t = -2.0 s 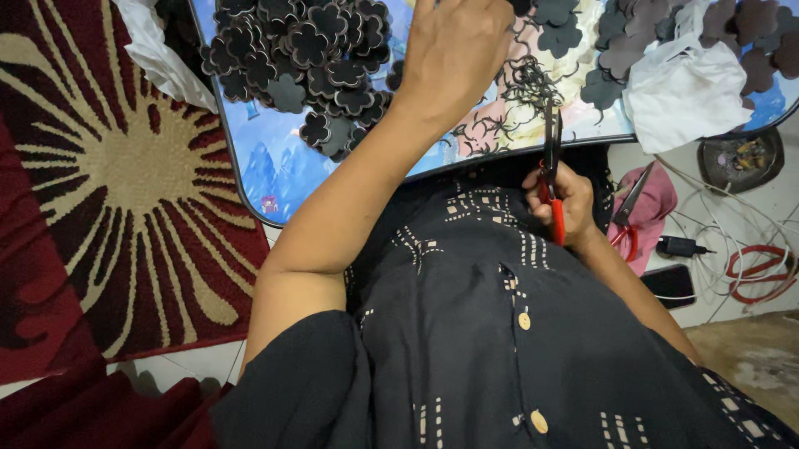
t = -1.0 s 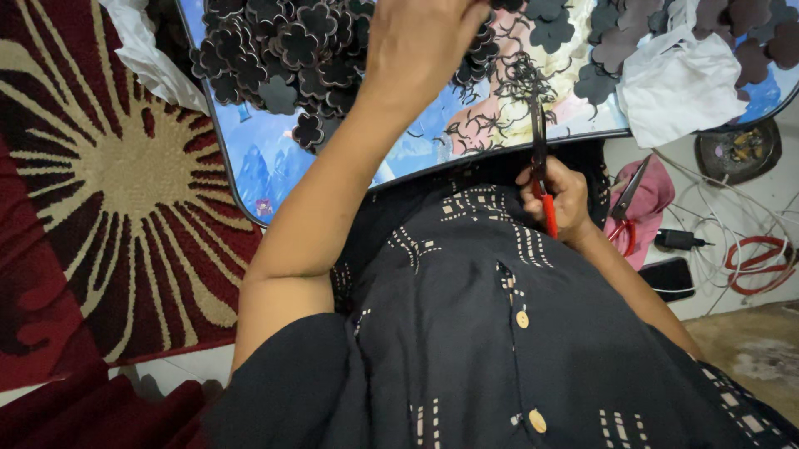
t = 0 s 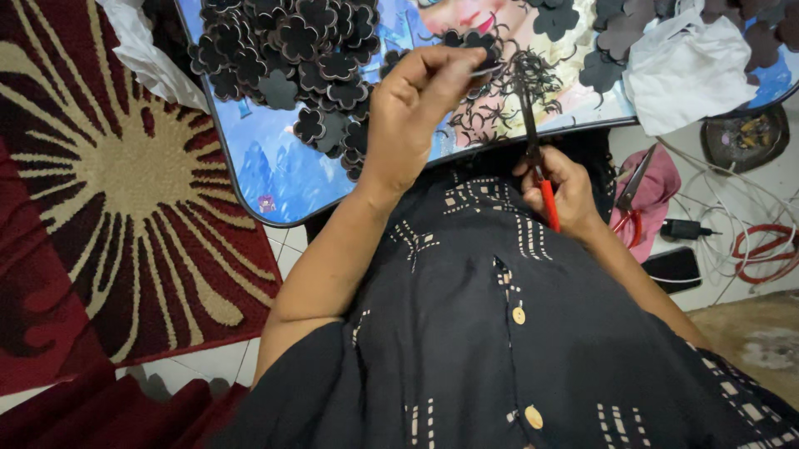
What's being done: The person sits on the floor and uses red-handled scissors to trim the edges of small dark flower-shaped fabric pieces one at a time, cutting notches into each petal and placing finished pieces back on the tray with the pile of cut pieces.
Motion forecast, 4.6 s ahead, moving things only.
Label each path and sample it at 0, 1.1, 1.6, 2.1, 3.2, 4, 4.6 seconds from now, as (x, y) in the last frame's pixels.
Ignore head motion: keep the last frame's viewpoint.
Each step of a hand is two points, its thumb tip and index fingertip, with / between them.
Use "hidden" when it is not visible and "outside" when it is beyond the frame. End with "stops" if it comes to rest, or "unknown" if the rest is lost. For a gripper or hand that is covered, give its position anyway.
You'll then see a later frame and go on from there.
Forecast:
red-handled scissors: (536, 155) (536, 161) (538, 163) (536, 162) (533, 169) (529, 173) (531, 163)
dark flower-shaped fabric piece: (483, 71) (511, 123) (514, 129) (513, 128) (496, 128) (481, 123) (486, 114)
left hand: (463, 74)/(471, 57) (500, 121)/(486, 101) (502, 126)/(491, 110) (502, 126)/(490, 109) (489, 124)/(479, 97) (479, 115)/(460, 81) (492, 122)/(473, 69)
right hand: (524, 194)/(523, 170) (546, 224)/(507, 175) (544, 219)/(513, 181) (543, 217)/(520, 190) (546, 217)/(531, 205) (542, 218)/(533, 214) (543, 217)/(518, 193)

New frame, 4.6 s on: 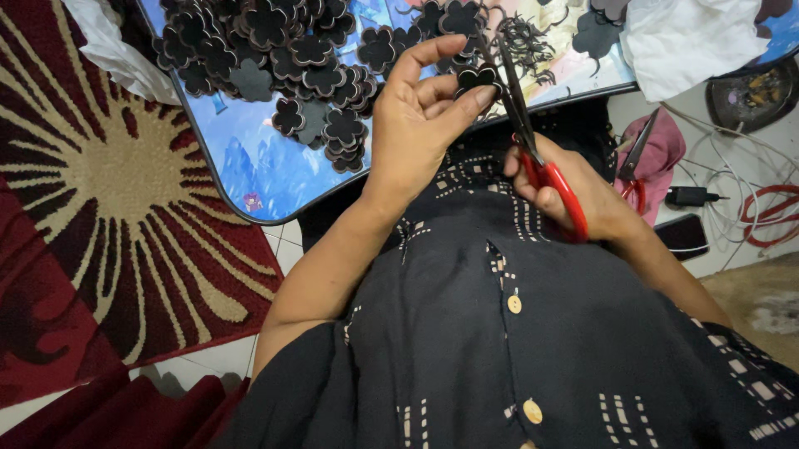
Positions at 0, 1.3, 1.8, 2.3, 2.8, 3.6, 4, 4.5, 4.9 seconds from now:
red-handled scissors: (527, 140) (525, 144) (526, 146) (526, 146) (530, 129) (531, 128) (531, 126) (539, 120) (525, 134)
dark flower-shaped fabric piece: (477, 90) (479, 94) (475, 97) (472, 95) (477, 75) (500, 88) (500, 87) (497, 94) (483, 103)
left hand: (483, 98)/(460, 41) (487, 109)/(465, 41) (481, 108)/(458, 44) (477, 107)/(454, 42) (473, 82)/(466, 58) (494, 98)/(482, 78) (492, 96)/(482, 76) (487, 90)/(487, 71) (487, 98)/(477, 61)
right hand: (541, 196)/(516, 171) (525, 193)/(524, 174) (530, 193)/(529, 179) (531, 196)/(531, 180) (542, 189)/(514, 160) (540, 188)/(521, 166) (538, 185)/(523, 168) (543, 175)/(524, 162) (535, 191)/(512, 162)

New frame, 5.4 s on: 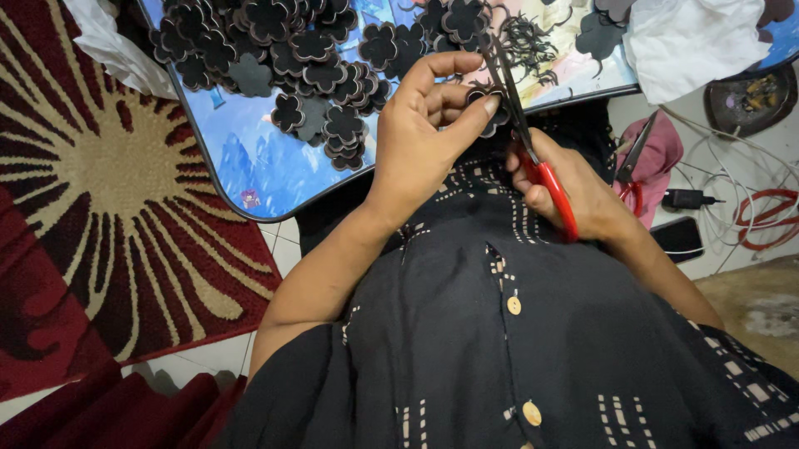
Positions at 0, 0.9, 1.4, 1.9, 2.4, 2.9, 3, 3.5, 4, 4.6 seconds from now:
dark flower-shaped fabric piece: (488, 110) (486, 107) (476, 100) (473, 95) (480, 94) (481, 93) (480, 93) (478, 89) (474, 86) (470, 85)
left hand: (492, 105)/(478, 63) (489, 104)/(473, 60) (481, 98)/(464, 51) (479, 92)/(455, 37) (491, 104)/(469, 42) (493, 102)/(470, 40) (491, 102)/(469, 40) (487, 102)/(463, 38) (480, 98)/(456, 34) (478, 96)/(454, 35)
right hand: (527, 196)/(514, 161) (526, 193)/(527, 174) (528, 193)/(531, 179) (523, 188)/(530, 178) (525, 188)/(514, 161) (530, 189)/(520, 166) (531, 190)/(522, 168) (529, 189)/(528, 174) stops

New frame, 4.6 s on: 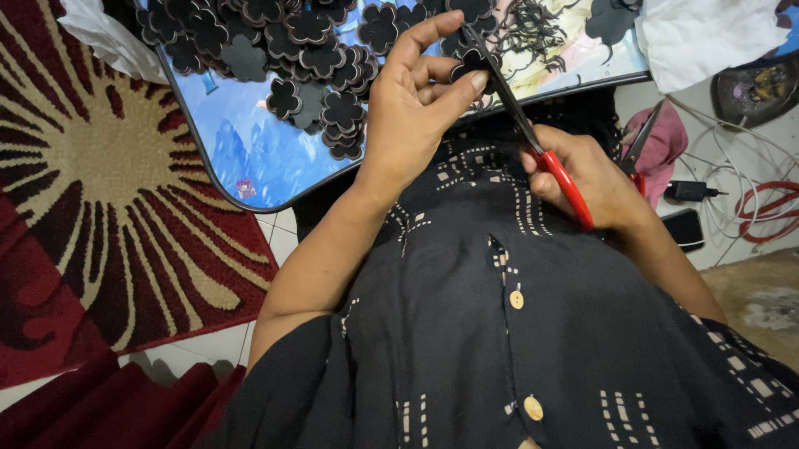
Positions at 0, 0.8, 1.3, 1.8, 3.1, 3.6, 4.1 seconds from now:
dark flower-shaped fabric piece: (473, 71) (491, 88) (500, 92) (504, 91) (501, 99) (494, 97) (482, 91)
left hand: (481, 83)/(457, 18) (493, 92)/(490, 67) (505, 93)/(501, 71) (509, 94)/(506, 74) (502, 98)/(501, 77) (496, 95)/(494, 73) (487, 90)/(486, 72)
right hand: (527, 183)/(535, 169) (540, 186)/(512, 153) (542, 182)/(520, 153) (541, 182)/(521, 152) (543, 181)/(523, 157) (542, 183)/(530, 166) (542, 185)/(535, 172)

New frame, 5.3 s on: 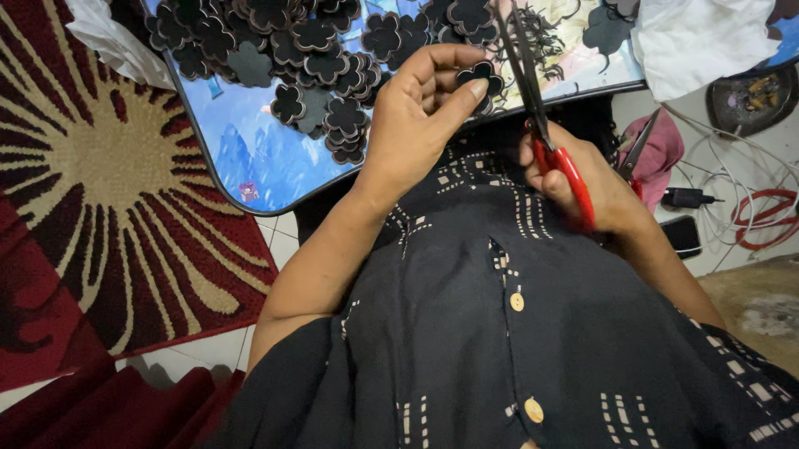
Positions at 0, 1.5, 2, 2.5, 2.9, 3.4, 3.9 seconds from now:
red-handled scissors: (541, 127) (528, 133) (528, 134) (527, 136) (530, 136) (533, 127) (536, 119)
dark flower-shaped fabric piece: (479, 86) (488, 98) (487, 98) (482, 98) (480, 97) (477, 88) (469, 50)
left hand: (480, 89)/(481, 55) (489, 100)/(477, 54) (489, 100)/(478, 54) (485, 101)/(474, 52) (485, 100)/(472, 49) (482, 90)/(467, 37) (460, 71)/(444, 20)
right hand: (548, 180)/(528, 160) (531, 190)/(525, 169) (528, 189)/(530, 171) (530, 194)/(527, 169) (527, 185)/(537, 173) (534, 179)/(523, 157) (542, 166)/(523, 154)

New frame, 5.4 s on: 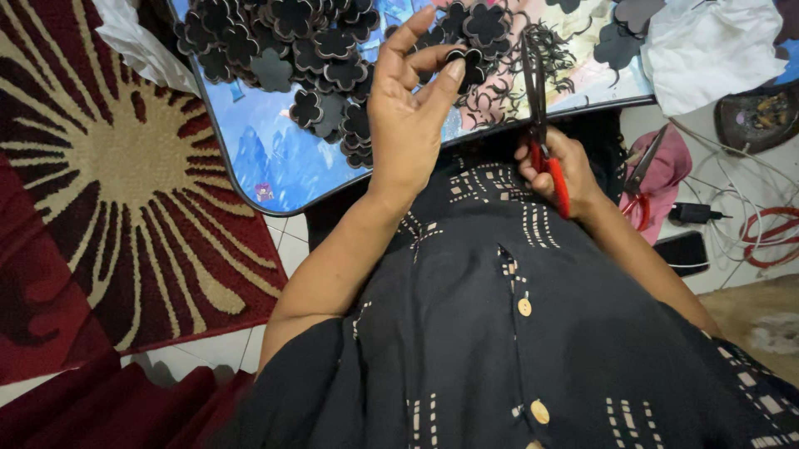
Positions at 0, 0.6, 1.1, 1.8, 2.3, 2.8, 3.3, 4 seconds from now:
red-handled scissors: (539, 128) (542, 126) (537, 125) (552, 122) (553, 122) (547, 124) (544, 136) (543, 145)
dark flower-shaped fabric piece: (464, 69) (456, 46) hidden hidden hidden hidden hidden hidden
dark flower-shaped fabric piece: (486, 24) (486, 24) (486, 24) (486, 24) (492, 16) outside (485, 79) (509, 109)
right hand: (538, 182)/(525, 154) (542, 180)/(526, 153) (536, 180)/(522, 153) (552, 175)/(529, 147) (552, 175)/(529, 146) (546, 176)/(528, 149) (538, 182)/(530, 158) (550, 212)/(516, 164)

